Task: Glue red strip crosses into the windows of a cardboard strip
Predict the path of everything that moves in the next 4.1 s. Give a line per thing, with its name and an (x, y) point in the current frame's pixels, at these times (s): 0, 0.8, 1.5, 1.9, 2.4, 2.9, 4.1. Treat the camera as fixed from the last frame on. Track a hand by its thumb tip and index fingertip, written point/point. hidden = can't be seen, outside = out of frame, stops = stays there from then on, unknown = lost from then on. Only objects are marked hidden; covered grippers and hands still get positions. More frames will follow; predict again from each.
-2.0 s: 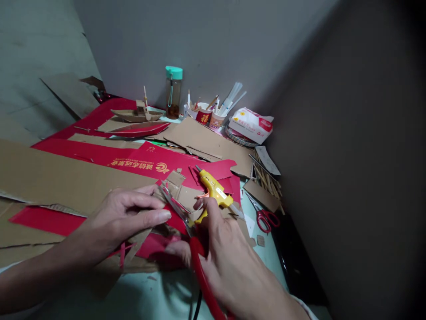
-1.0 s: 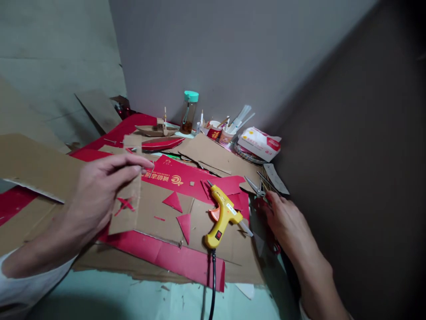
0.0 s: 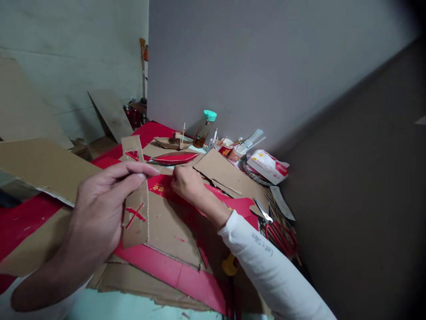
cardboard strip with windows: (135, 192) (228, 267) (241, 274) (232, 271) (229, 270) (225, 269) (223, 279)
thin red strip: (154, 170) (255, 271) (249, 257) (243, 253) (241, 255) (238, 254) (241, 262)
left hand: (150, 174)/(155, 174) (241, 245)/(246, 248) (265, 259)/(248, 255) (256, 253)/(238, 249) (256, 258)/(235, 248) (245, 248)/(233, 249) (243, 252)/(230, 262)
right hand: (168, 183)/(172, 177) (254, 272)/(259, 258) (241, 261)/(247, 254) (238, 258)/(243, 256) (239, 260)/(242, 262) (241, 264)/(236, 264) (246, 265)/(244, 272)

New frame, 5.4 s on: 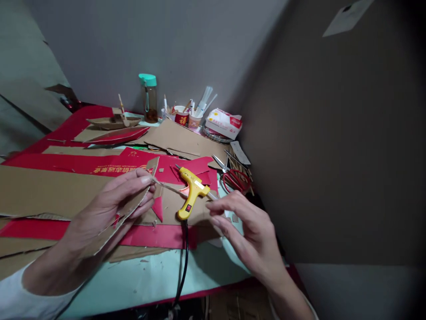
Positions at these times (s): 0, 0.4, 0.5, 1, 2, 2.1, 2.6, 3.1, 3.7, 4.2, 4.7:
cardboard strip with windows: (131, 204) (147, 212) (150, 214) (159, 217) (160, 223) (161, 224) (164, 228) (161, 220) (162, 217) (153, 213) (152, 226)
thin red strip: (168, 187) (174, 185) (176, 192) (174, 203) (177, 199) (178, 200) (179, 203) (177, 205) (171, 203) (180, 199) (182, 206)
right hand: (212, 216)/(209, 213) (184, 190)/(182, 191) (183, 188)/(184, 193) (172, 202)/(173, 204) (180, 197)/(174, 204) (181, 197)/(176, 205) (182, 202)/(178, 207) (191, 198)/(184, 207) (177, 200)/(175, 214) (215, 202)/(207, 205) (277, 275)/(277, 294)

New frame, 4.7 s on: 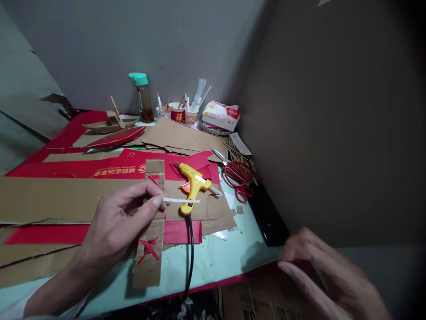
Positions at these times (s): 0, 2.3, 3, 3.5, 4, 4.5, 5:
cardboard strip with windows: (152, 222) hidden (154, 230) (152, 230) (155, 226) (149, 218) (159, 215)
thin red strip: (181, 201) (201, 186) (174, 195) (176, 196) (178, 190) (182, 190) (185, 197)
right hand: (285, 262)/(286, 280) (179, 194)/(195, 197) (183, 194)/(176, 193) (187, 197)/(176, 198) (185, 189)/(184, 187) (189, 188)/(192, 194) (182, 200)/(184, 205)

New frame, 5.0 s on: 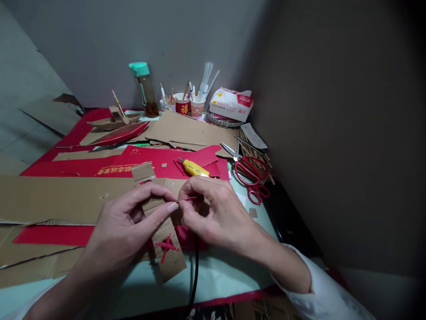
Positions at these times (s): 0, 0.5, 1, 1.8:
cardboard strip with windows: (158, 220) (152, 224) (149, 242) (144, 257)
thin red strip: (187, 200) (165, 199) (166, 202) hidden
left hand: (176, 200)/(170, 204) (167, 199)/(167, 202) (172, 205)/(170, 207) (177, 229)/(168, 248)
right hand: (184, 203)/(185, 211) (169, 202)/(169, 214) (168, 197)/(163, 214) (174, 190)/(176, 194)

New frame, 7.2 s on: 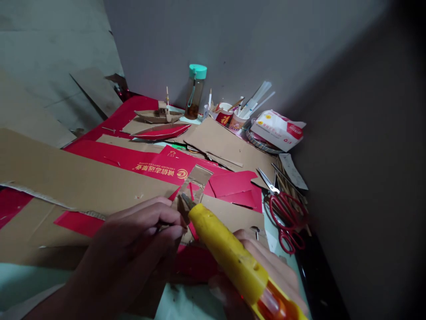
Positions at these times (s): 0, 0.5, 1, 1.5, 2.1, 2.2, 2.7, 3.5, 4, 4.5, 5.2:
yellow hot glue gun: hidden hidden (271, 222) (257, 206) (250, 211) stops
cardboard strip with windows: (173, 236) (174, 235) (170, 227) (160, 223) (183, 249) (192, 253) (202, 243) (202, 251) (203, 252) (206, 255) (209, 260)
thin red strip: (166, 227) (164, 226) (177, 222) (172, 208) (201, 235) (209, 242) (217, 236) (229, 213) (226, 212) (223, 215) (232, 219)
left hand: (181, 221)/(184, 242) (182, 221)/(185, 240) (175, 213)/(173, 228) (175, 206)/(173, 212) (202, 233)/(199, 240) (206, 236)/(210, 248) (212, 225)/(218, 235) (212, 235)/(206, 254) (210, 237)/(211, 257) (214, 244)/(217, 267) (211, 245)/(210, 261)

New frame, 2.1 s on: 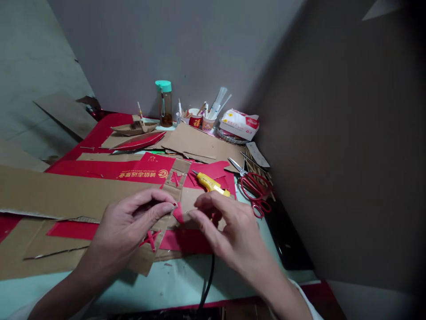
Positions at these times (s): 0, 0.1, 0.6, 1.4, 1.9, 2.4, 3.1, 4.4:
cardboard strip with windows: (162, 216) (168, 217) (178, 213) (180, 221) (182, 221) (183, 221) (184, 222) (180, 230)
thin red strip: (174, 205) (181, 208) (189, 205) (194, 187) (193, 188) (192, 191) (197, 190) (189, 202)
left hand: (174, 203)/(175, 209) (178, 205)/(183, 212) (185, 200)/(190, 206) (187, 208)/(185, 223) (186, 210)/(188, 223) (189, 213)/(193, 229) (187, 216)/(188, 228) (184, 204)/(179, 206)
right hand: (191, 211)/(195, 218) (179, 217)/(184, 218) (194, 205)/(189, 211) (200, 183)/(204, 190) (199, 185)/(203, 193) (199, 185)/(204, 194) (207, 183)/(209, 175) (196, 197)/(198, 198)

